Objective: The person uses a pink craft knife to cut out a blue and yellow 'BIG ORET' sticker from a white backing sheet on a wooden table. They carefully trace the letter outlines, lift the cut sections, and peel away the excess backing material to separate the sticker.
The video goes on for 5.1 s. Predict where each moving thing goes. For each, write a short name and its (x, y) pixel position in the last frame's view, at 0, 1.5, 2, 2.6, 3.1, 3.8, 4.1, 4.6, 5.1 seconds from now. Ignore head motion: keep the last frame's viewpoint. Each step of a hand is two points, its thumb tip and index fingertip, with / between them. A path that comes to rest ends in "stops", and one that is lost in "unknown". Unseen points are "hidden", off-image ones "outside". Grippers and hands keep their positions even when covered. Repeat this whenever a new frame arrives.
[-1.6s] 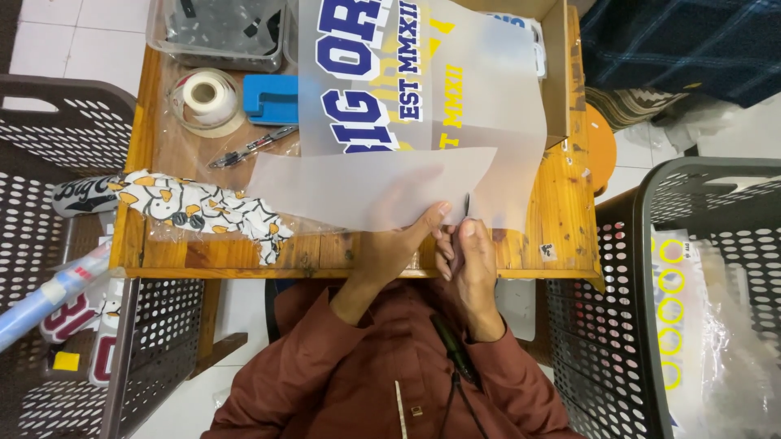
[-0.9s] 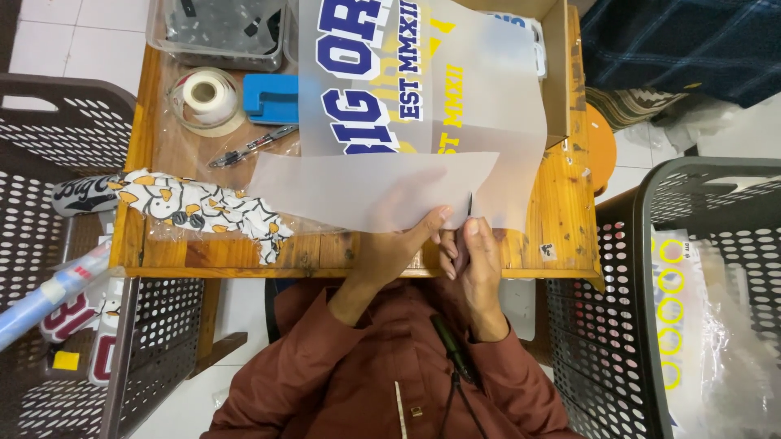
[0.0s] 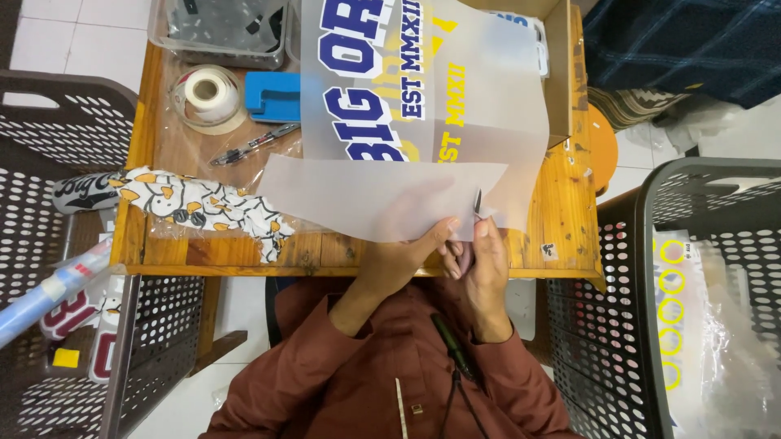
pink craft cutter: (473, 224) (476, 227) (477, 226) (482, 224) (489, 220) (488, 212) (491, 207) (571, 191) (554, 190)
blank translucent film strip: (378, 199) (383, 207) (384, 207) (384, 213) (383, 216) (375, 206) (371, 203) (353, 199) (344, 194)
small translucent film offcut: hidden hidden hidden hidden (519, 238) (510, 231) (507, 229) (501, 225) (501, 225)
left hand: (458, 225)/(446, 250) (465, 229)/(461, 251) (470, 235)/(465, 259) (473, 235)/(464, 262) (474, 241)/(462, 255) (464, 228)/(458, 237) (461, 222)/(454, 233) (440, 224)/(436, 217) (439, 219)/(432, 201)
right hand: (485, 226)/(462, 211) (488, 227)/(461, 229) (486, 227)/(463, 229) (489, 229)/(467, 228) (505, 217)/(486, 225) (494, 209)/(471, 217) (501, 199)/(480, 203) (557, 193)/(580, 184) (528, 213)/(532, 204)

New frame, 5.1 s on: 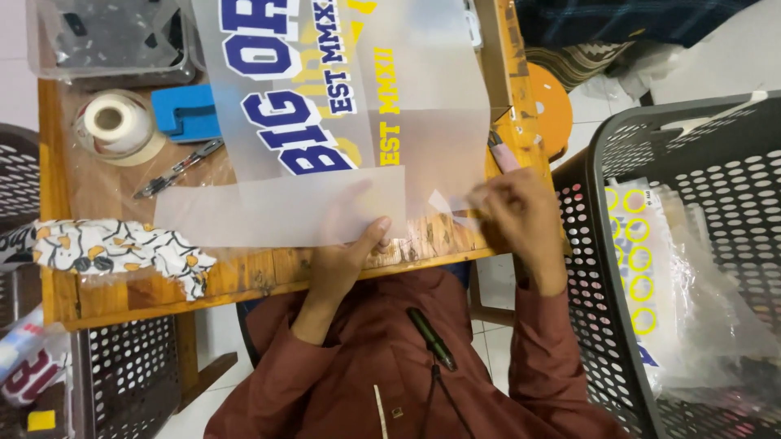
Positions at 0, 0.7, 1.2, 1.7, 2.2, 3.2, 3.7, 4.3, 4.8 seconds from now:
blank translucent film strip: (283, 211) (309, 214) (328, 207) (334, 194) (342, 200) (353, 219) (353, 233) (357, 210) (260, 212)
small translucent film offcut: (451, 210) (451, 213) (448, 247) (454, 228) (466, 220) (414, 253) (397, 272) (374, 274) hidden
left hand: (387, 219)/(379, 201) (407, 234)/(401, 240) (417, 232)/(416, 247) (307, 203)/(284, 177) (255, 206)/(248, 191) (383, 251)/(368, 203) (345, 270)/(315, 212) (304, 234)/(299, 206) (271, 244)/(272, 231)
right hand: (483, 194)/(485, 184) (473, 206)/(469, 201) (471, 228)/(465, 225) (465, 207)/(461, 208) (479, 195)/(474, 197) (415, 231)/(422, 224) (407, 246)/(417, 238) (398, 252)/(406, 244) (328, 234)/(337, 214)

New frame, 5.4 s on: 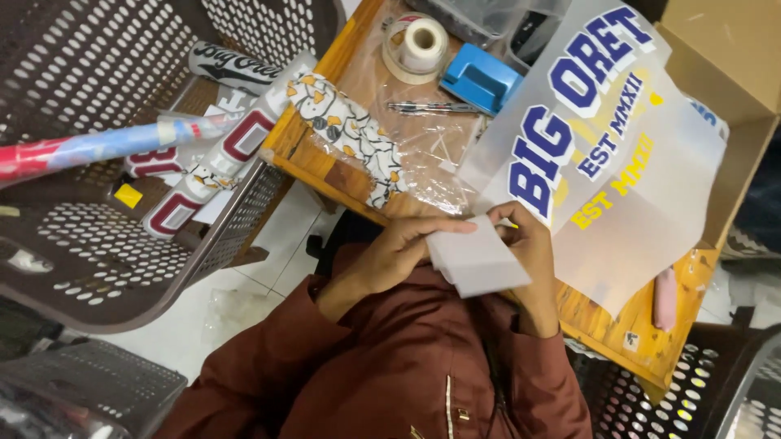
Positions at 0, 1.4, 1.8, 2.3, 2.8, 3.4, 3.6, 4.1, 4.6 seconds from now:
blank translucent film strip: (478, 256) (325, 221) (437, 198) (467, 205) (442, 189) (425, 179) (415, 179) (426, 176) (423, 175)
blue BIG ORET sheet: (576, 116) (576, 116) (576, 116) (576, 116) (576, 116) (576, 116) (576, 116) (577, 117) (667, 191)
left hand: (433, 238)/(463, 227) (301, 209)/(297, 186) (425, 190)/(422, 148) (469, 270)/(470, 153) (399, 178)/(433, 148) (403, 148)/(405, 154) (388, 150)/(390, 153) (409, 146)/(410, 154) (402, 149)/(404, 145)
right hand: (476, 235)/(491, 225) (406, 275)/(397, 258) (470, 250)/(478, 215) (469, 223)/(496, 177) (478, 193)/(481, 144) (605, 229)/(627, 223) (608, 176)/(653, 161) (622, 137)/(660, 116) (717, 218)/(763, 215)

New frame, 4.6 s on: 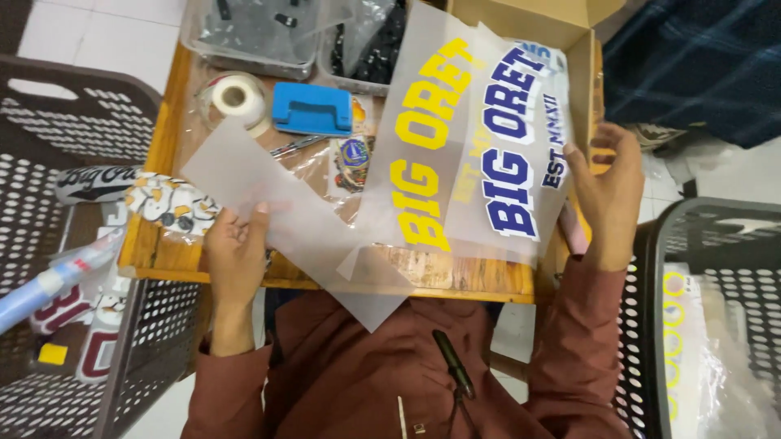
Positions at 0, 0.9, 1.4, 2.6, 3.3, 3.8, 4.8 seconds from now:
blank translucent film strip: (295, 222) (295, 224) (294, 225) (400, 126) (266, 228) (267, 204) (252, 52)
blue BIG ORET sheet: (519, 140) (564, 109) (529, 132) stops
left hand: (260, 209)/(264, 203) (263, 205)/(268, 206) (259, 206)/(262, 205) (219, 208)/(209, 185) (217, 217)/(228, 211) (234, 180)/(211, 138) outside
right hand: (569, 146)/(603, 127) (608, 144)/(614, 130) (407, 270)/(400, 246) (417, 153)/(423, 139) (311, 207)/(299, 186) (313, 207)/(303, 164) (263, 109)/(275, 85)

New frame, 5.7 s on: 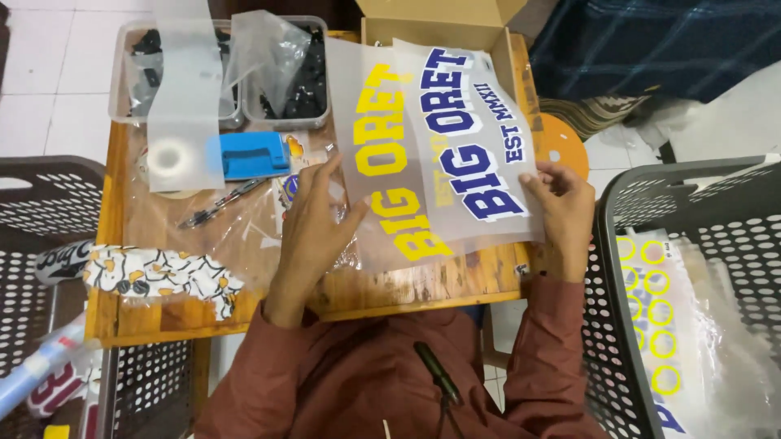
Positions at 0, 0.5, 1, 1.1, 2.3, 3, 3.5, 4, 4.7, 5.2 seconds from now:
blue BIG ORET sheet: (470, 134) (479, 159) (371, 175) (304, 164) (283, 160) (442, 214) (406, 183) (404, 166) (402, 160) (385, 152)
yellow BIG ORET sheet: (400, 159) (393, 153) (393, 153) (442, 163) (440, 167) (425, 107) (469, 157) (469, 157) (461, 167) (458, 159)
left hand: (367, 207)/(341, 157) (424, 219)/(418, 189) (306, 224)/(300, 184) (244, 219)/(224, 177) (276, 204)/(257, 180) (399, 236)/(388, 161) (371, 224)/(335, 168) (350, 203)/(338, 169) (360, 189)/(325, 133) (344, 202)/(340, 161)
right hand: (521, 177)/(538, 165) (546, 194)/(555, 181) (467, 237)/(465, 217) (512, 209)/(517, 199) (517, 202)/(526, 176) (524, 212)/(542, 176) (468, 234)/(474, 205) (459, 221)/(470, 187) (554, 199)/(557, 192) (522, 227)/(532, 207)

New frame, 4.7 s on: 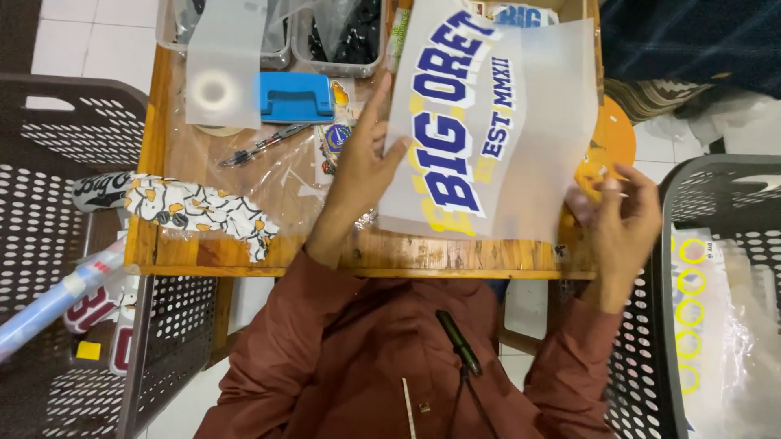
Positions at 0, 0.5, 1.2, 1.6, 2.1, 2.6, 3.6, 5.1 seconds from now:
pink craft cutter: (577, 201) (575, 195) (589, 186) (589, 185) (588, 187) (593, 189) (606, 190) (606, 210)
blue BIG ORET sheet: (454, 116) (437, 106) (436, 115) (435, 120) (438, 119) (439, 120) (441, 144) (444, 163)
yellow BIG ORET sheet: (512, 132) (511, 123) (505, 130) (506, 129) (511, 126) (513, 126) (517, 155) (523, 169)
left hand: (408, 142)/(377, 76) (389, 154)/(390, 109) (393, 164)/(406, 128) (402, 170)/(363, 97) (401, 155)/(372, 93) (402, 158)/(372, 100) (399, 183)/(376, 123) (391, 186)/(370, 138)
right hand: (611, 176)/(614, 169) (565, 204)/(578, 185) (563, 179)/(560, 196) (562, 178)/(582, 213) (559, 184)/(574, 217) (566, 185)/(585, 219) (577, 182)/(578, 208) (570, 199)/(601, 226)

